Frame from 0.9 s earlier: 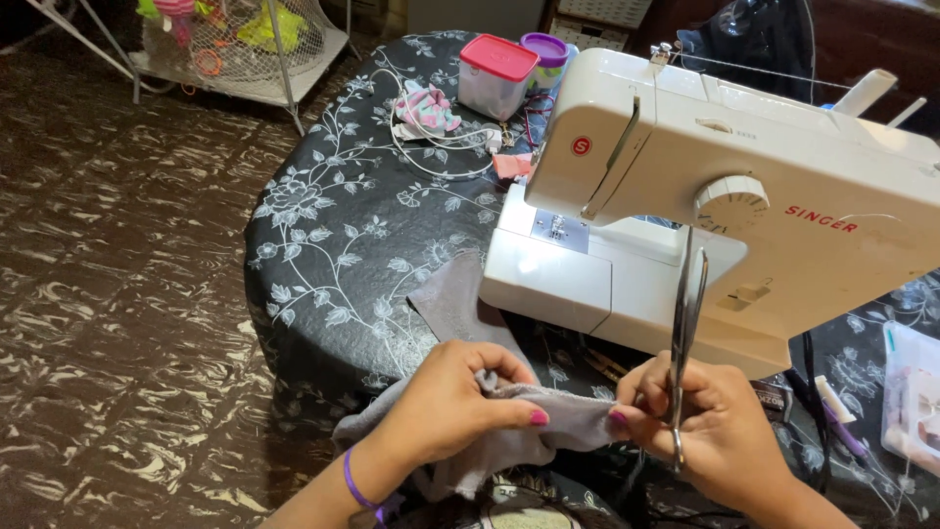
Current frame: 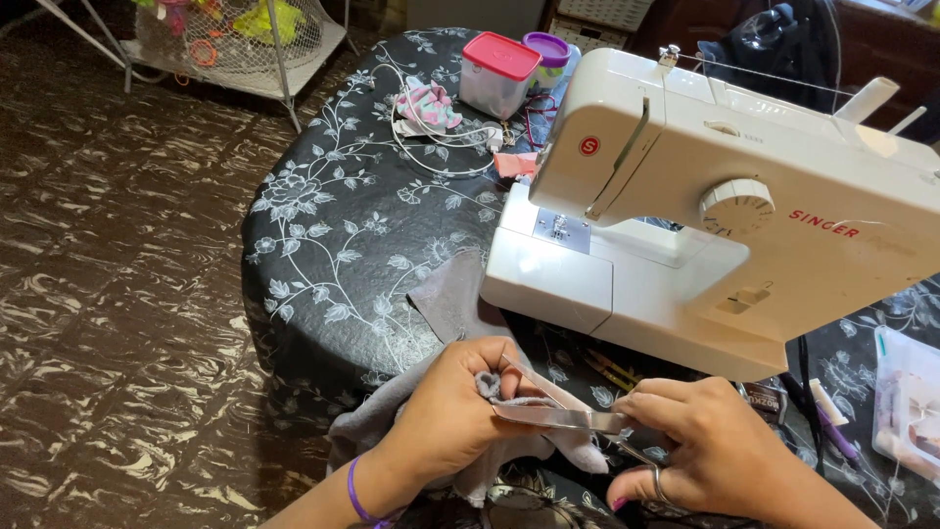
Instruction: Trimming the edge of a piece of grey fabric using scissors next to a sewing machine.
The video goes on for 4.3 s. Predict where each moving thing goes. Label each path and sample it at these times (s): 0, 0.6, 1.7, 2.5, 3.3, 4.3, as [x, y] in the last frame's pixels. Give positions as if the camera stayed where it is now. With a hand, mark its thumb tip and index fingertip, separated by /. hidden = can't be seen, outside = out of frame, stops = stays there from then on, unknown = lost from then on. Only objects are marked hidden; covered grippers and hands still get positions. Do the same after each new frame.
left hand: [565, 425]/[503, 401] [574, 427]/[506, 398] [568, 440]/[510, 399] [572, 433]/[512, 402] [581, 451]/[527, 421] [581, 446]/[531, 415]
right hand: [605, 508]/[613, 423] [605, 496]/[620, 416] [607, 501]/[631, 431] [614, 497]/[624, 416] [609, 500]/[619, 420] [606, 473]/[616, 424]

